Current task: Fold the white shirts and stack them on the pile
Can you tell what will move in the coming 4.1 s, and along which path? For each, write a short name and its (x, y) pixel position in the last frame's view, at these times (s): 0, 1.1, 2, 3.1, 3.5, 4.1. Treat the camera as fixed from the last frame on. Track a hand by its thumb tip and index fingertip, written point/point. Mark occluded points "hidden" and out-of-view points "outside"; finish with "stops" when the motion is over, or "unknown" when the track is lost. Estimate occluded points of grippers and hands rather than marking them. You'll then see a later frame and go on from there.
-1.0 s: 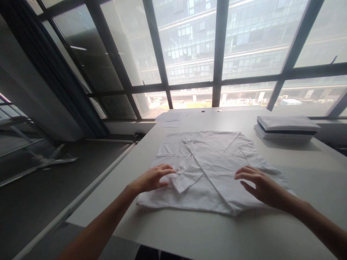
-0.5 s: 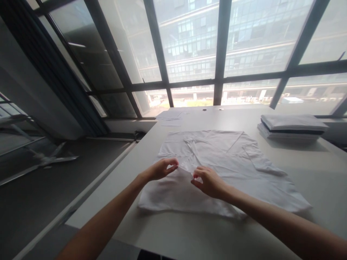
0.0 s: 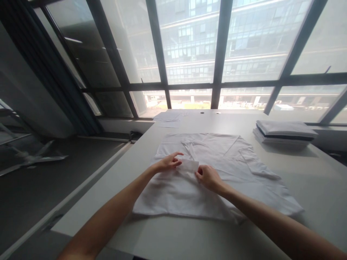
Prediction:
white shirt: (209, 168) (209, 171) (212, 161) (210, 157) stops
left hand: (183, 163)/(184, 157) (157, 193)/(162, 186) (147, 172)/(146, 175) (159, 159)/(156, 162) (159, 159)/(156, 161) (197, 172)/(199, 164)
right hand: (197, 173)/(198, 177) (242, 188)/(232, 178) (285, 183)/(282, 182) (256, 163)/(257, 165) (256, 159)/(258, 161) (247, 159)/(243, 154)

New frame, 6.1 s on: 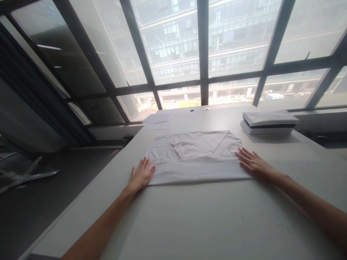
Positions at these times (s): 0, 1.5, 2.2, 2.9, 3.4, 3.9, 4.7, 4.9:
white shirt: (196, 157) (210, 173) (208, 170) (206, 172) stops
left hand: (152, 167)/(149, 160) (181, 148)/(180, 147) (185, 148)/(187, 144) (182, 148)/(184, 154) (191, 158)/(197, 157) (186, 150)/(190, 149) (189, 158)/(193, 150) (189, 157)/(192, 147)
right hand: (240, 163)/(234, 153) (232, 147)/(228, 144) (232, 148)/(228, 146) (232, 148)/(229, 148) (214, 156)/(207, 153) (195, 159)/(196, 162) (196, 151)/(191, 149) (195, 159)/(192, 152)

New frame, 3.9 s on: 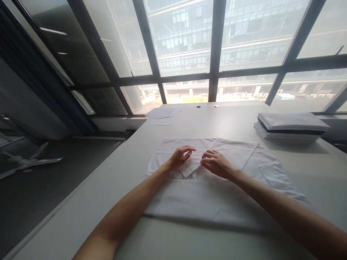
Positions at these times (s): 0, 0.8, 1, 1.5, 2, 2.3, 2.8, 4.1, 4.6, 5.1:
left hand: (192, 152)/(197, 152) (195, 161)/(200, 152) (195, 160)/(199, 149) (191, 153)/(194, 144) (172, 139)/(173, 136) (170, 138)/(170, 138) (162, 139)/(161, 138) (156, 165)/(160, 166) (155, 168)/(157, 171) (189, 158)/(194, 151)
right hand: (202, 164)/(203, 167) (203, 154)/(197, 151) (202, 163)/(198, 154) (212, 155)/(207, 147) (253, 143)/(250, 138) (254, 144)/(251, 142) unknown

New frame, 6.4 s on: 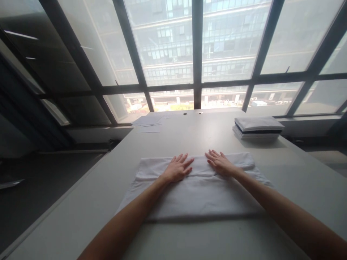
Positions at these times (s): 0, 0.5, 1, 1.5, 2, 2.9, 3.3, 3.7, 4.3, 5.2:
left hand: (191, 169)/(193, 159) (186, 165)/(184, 155) (153, 164)/(150, 158) (156, 157)/(154, 152) (205, 162)/(203, 153) (206, 164)/(204, 155) (206, 162)/(205, 156) (218, 175)/(218, 163) (218, 174)/(215, 163) (216, 173)/(218, 165)
right hand: (209, 162)/(206, 154) (227, 159)/(226, 153) (227, 159)/(226, 153) (227, 157)/(226, 150) (227, 157)/(226, 151) (222, 153)/(222, 145) (214, 161)/(214, 153) (216, 161)/(214, 154) (242, 155)/(246, 151) (262, 170)/(265, 175)

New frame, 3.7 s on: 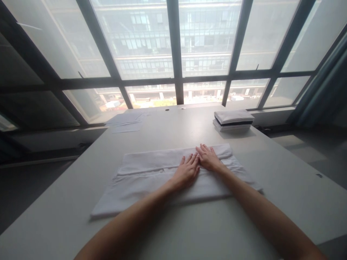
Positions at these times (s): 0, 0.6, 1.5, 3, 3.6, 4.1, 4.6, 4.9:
white shirt: (176, 176) (176, 177) (175, 175) (162, 177) stops
left hand: (200, 168)/(200, 156) (199, 167)/(197, 157) (198, 166)/(199, 158) (194, 162)/(199, 153) (197, 165)/(196, 154) stops
right hand: (198, 155)/(197, 148) (221, 146)/(225, 143) (237, 158)/(240, 163) (202, 145)/(200, 141) (204, 149)/(204, 144) (192, 158)/(190, 149) (202, 152)/(200, 146) (209, 149)/(203, 142)

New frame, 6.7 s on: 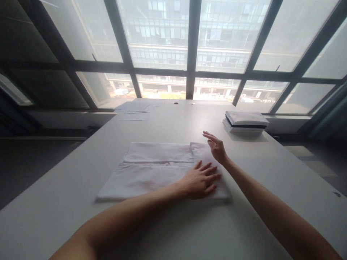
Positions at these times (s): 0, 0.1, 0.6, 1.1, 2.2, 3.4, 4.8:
white shirt: (168, 169) (168, 169) (168, 169) (168, 169) (172, 171) (181, 170) (185, 167)
left hand: (217, 185)/(222, 174) (217, 189)/(222, 176) (217, 190)/(222, 177) (192, 184)/(203, 172) (122, 168)/(116, 174) (167, 152)/(164, 142) (183, 152)/(182, 144)
right hand: (207, 141)/(201, 136) (199, 145)/(192, 139) (194, 152)/(188, 147) (196, 150)/(192, 145) (190, 156)/(189, 148) stops

